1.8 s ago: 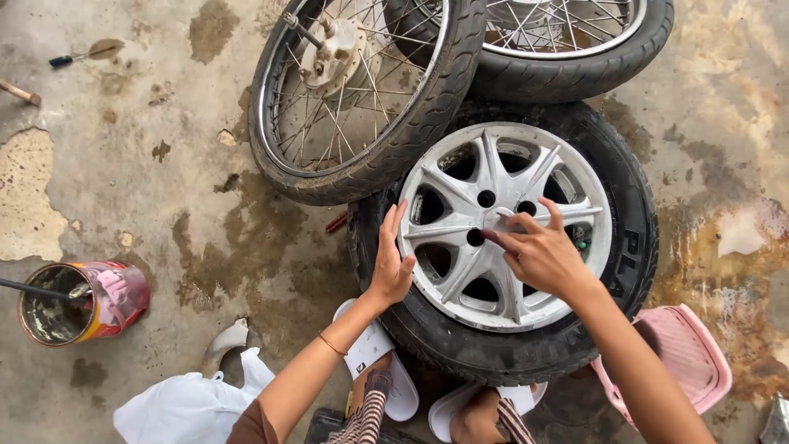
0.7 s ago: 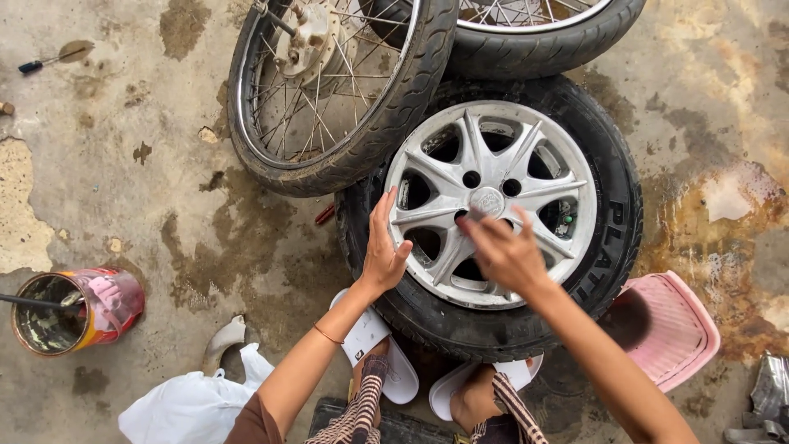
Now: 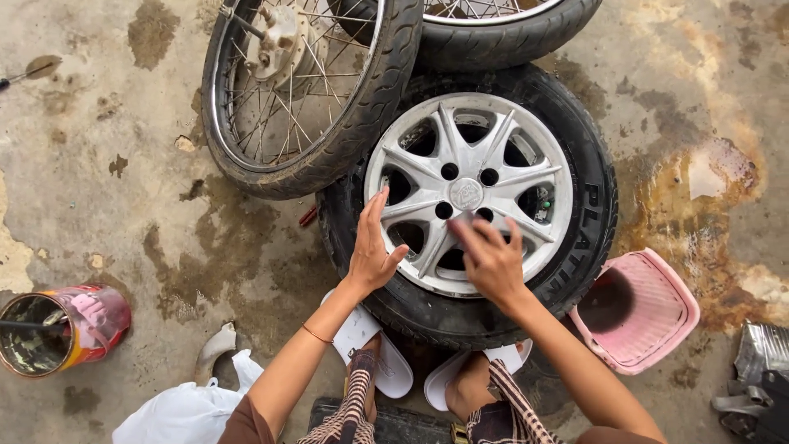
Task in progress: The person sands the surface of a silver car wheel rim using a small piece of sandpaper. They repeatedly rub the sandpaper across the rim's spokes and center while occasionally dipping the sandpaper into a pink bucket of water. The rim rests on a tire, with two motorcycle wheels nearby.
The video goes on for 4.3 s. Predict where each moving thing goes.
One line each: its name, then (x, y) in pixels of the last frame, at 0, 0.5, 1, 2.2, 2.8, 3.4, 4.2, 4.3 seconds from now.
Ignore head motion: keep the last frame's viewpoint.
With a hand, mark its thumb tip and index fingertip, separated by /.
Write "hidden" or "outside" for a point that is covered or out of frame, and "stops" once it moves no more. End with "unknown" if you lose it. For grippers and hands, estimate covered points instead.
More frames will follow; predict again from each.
small dark red sandpaper piece: (464, 227) (482, 223) (474, 259) (512, 269) (604, 316) (493, 242) (486, 209) (498, 216)
right hand: (471, 244)/(457, 221) (486, 242)/(481, 224) (482, 271)/(474, 260) (521, 291)/(518, 272) (617, 316)/(608, 333) (497, 270)/(485, 235) (477, 234)/(479, 205) (489, 238)/(487, 209)

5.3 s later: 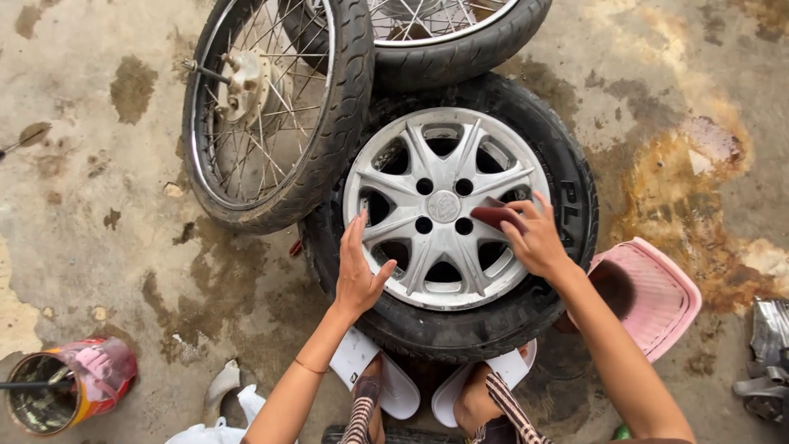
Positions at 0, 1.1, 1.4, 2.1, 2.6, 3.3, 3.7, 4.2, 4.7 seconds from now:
small dark red sandpaper piece: (493, 216) (443, 262) (446, 271) (462, 288) (457, 284) (458, 282) (464, 262) (520, 229) (516, 230)
left hand: (399, 261)/(363, 217) (439, 266)/(433, 245) (450, 275)/(445, 260) (449, 272)/(446, 267) (453, 283)/(445, 265) (452, 280)/(446, 265) (451, 272)/(433, 234) (413, 261)/(408, 245) (420, 263)/(416, 250)
right hand: (504, 222)/(499, 217) (458, 280)/(450, 267) (451, 285)/(452, 261) (450, 298)/(453, 286) (449, 298)/(451, 282) (446, 300)/(448, 267) (461, 272)/(463, 247) (526, 227)/(527, 203) (524, 232)/(524, 205)

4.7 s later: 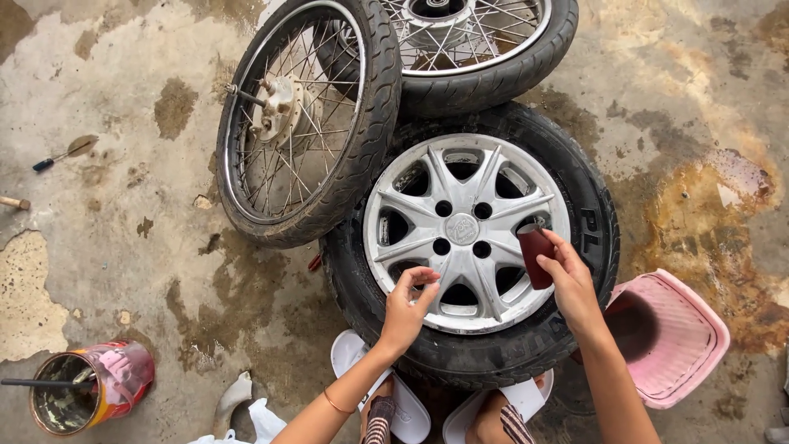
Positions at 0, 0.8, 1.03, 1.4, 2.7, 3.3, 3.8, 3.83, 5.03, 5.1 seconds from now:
small dark red sandpaper piece: (535, 255) (517, 230) (520, 239) (520, 239) (521, 236) (505, 231) (660, 319) (656, 331) (516, 241) (501, 236)
left hand: (437, 284)/(433, 270) (471, 334)/(449, 286) stops
right hand: (543, 258)/(543, 231) (515, 234)/(519, 217) (522, 240)/(520, 225) (521, 243)/(518, 223) (522, 242)/(525, 223) (505, 236)/(503, 217) (662, 314)/(674, 314) (651, 319)/(665, 320) (526, 241)/(519, 228) (510, 236)/(504, 224)

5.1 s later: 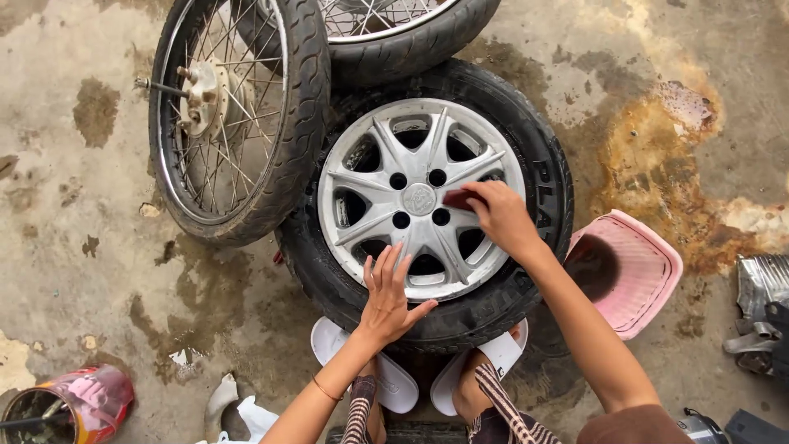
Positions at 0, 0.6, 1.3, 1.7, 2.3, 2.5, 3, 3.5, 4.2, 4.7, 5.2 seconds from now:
small dark red sandpaper piece: (460, 200) (498, 216) (445, 226) (451, 207) (426, 192) (419, 220) (427, 208) (456, 239) (585, 234) (576, 268) (616, 254)
right hand: (468, 199)/(461, 188) (505, 218)/(502, 203) (441, 220)/(444, 208) (447, 201)/(447, 192) (425, 183)/(425, 176) (421, 217)/(416, 213) (427, 208)/(422, 205) (447, 228)/(442, 221) (595, 226)/(600, 219) (572, 260)/(578, 261) (617, 256)/(630, 258)

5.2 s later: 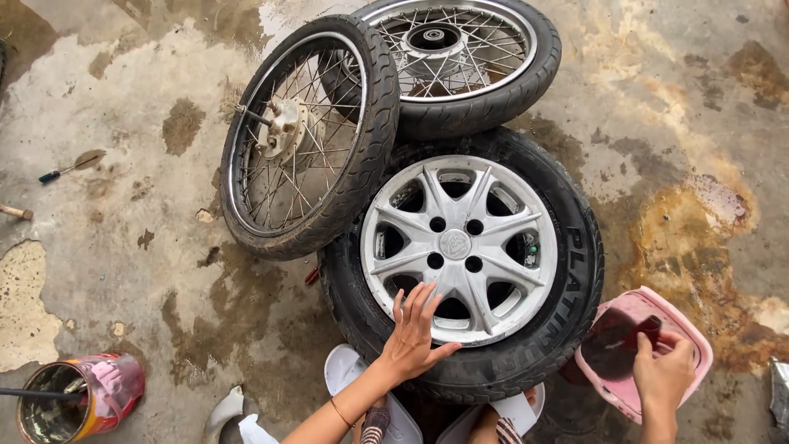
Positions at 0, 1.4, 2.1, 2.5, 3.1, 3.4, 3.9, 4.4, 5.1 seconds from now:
small dark red sandpaper piece: (644, 332) (465, 291) (455, 279) (462, 259) (469, 273) (449, 300) (476, 288) (461, 290) (462, 298)
left hand: (462, 343)/(442, 296) (460, 346)/(435, 295) (459, 344)/(434, 295) (460, 345)/(436, 295) (457, 346)/(436, 298) (455, 343)/(434, 298) (456, 341)/(436, 298) (469, 322)/(458, 282) (451, 299)/(455, 290)
right hand: (645, 334)/(658, 339) (459, 281)/(452, 269) (456, 276)/(451, 269) (459, 251)/(455, 244) (470, 263)/(465, 254) (450, 302)/(442, 291) (471, 296)/(472, 277) (466, 303)/(468, 286) (479, 286)/(495, 272)

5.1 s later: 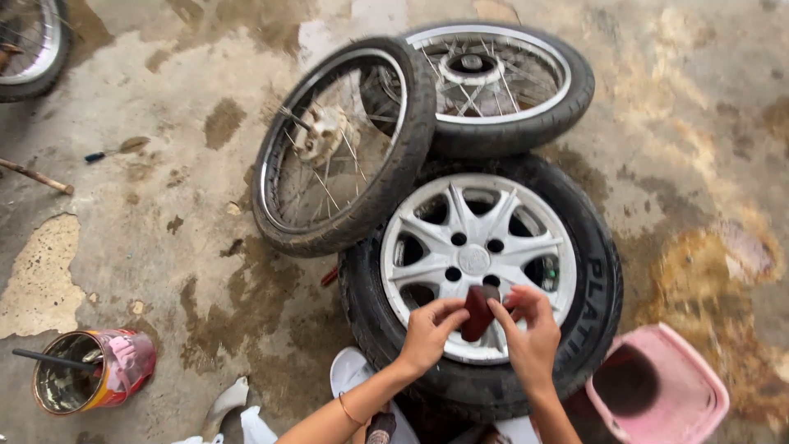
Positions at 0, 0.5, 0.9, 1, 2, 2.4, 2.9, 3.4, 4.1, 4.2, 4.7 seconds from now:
small dark red sandpaper piece: (477, 312) (466, 305) (469, 309) (469, 308) (454, 317) (454, 322) (450, 332) (455, 330) (459, 319) (458, 320) (463, 326)
left hand: (466, 312)/(471, 304) (457, 305)/(459, 296) (459, 306)/(461, 299) (459, 304)/(461, 298) (454, 305)/(452, 302) (456, 307)/(456, 306) (457, 306)/(454, 302) (466, 318)/(459, 313) (460, 306)/(460, 299) (453, 300)/(457, 295) (459, 305)/(462, 299)
right hand: (495, 302)/(512, 289) (477, 304)/(479, 286) (470, 309)/(484, 293) (474, 308)/(485, 290) (463, 314)/(473, 305) (466, 313)/(471, 300) (463, 319)/(470, 309) (465, 320)/(478, 297) (467, 317)/(471, 308) (479, 318)/(471, 307) (467, 325)/(466, 313)

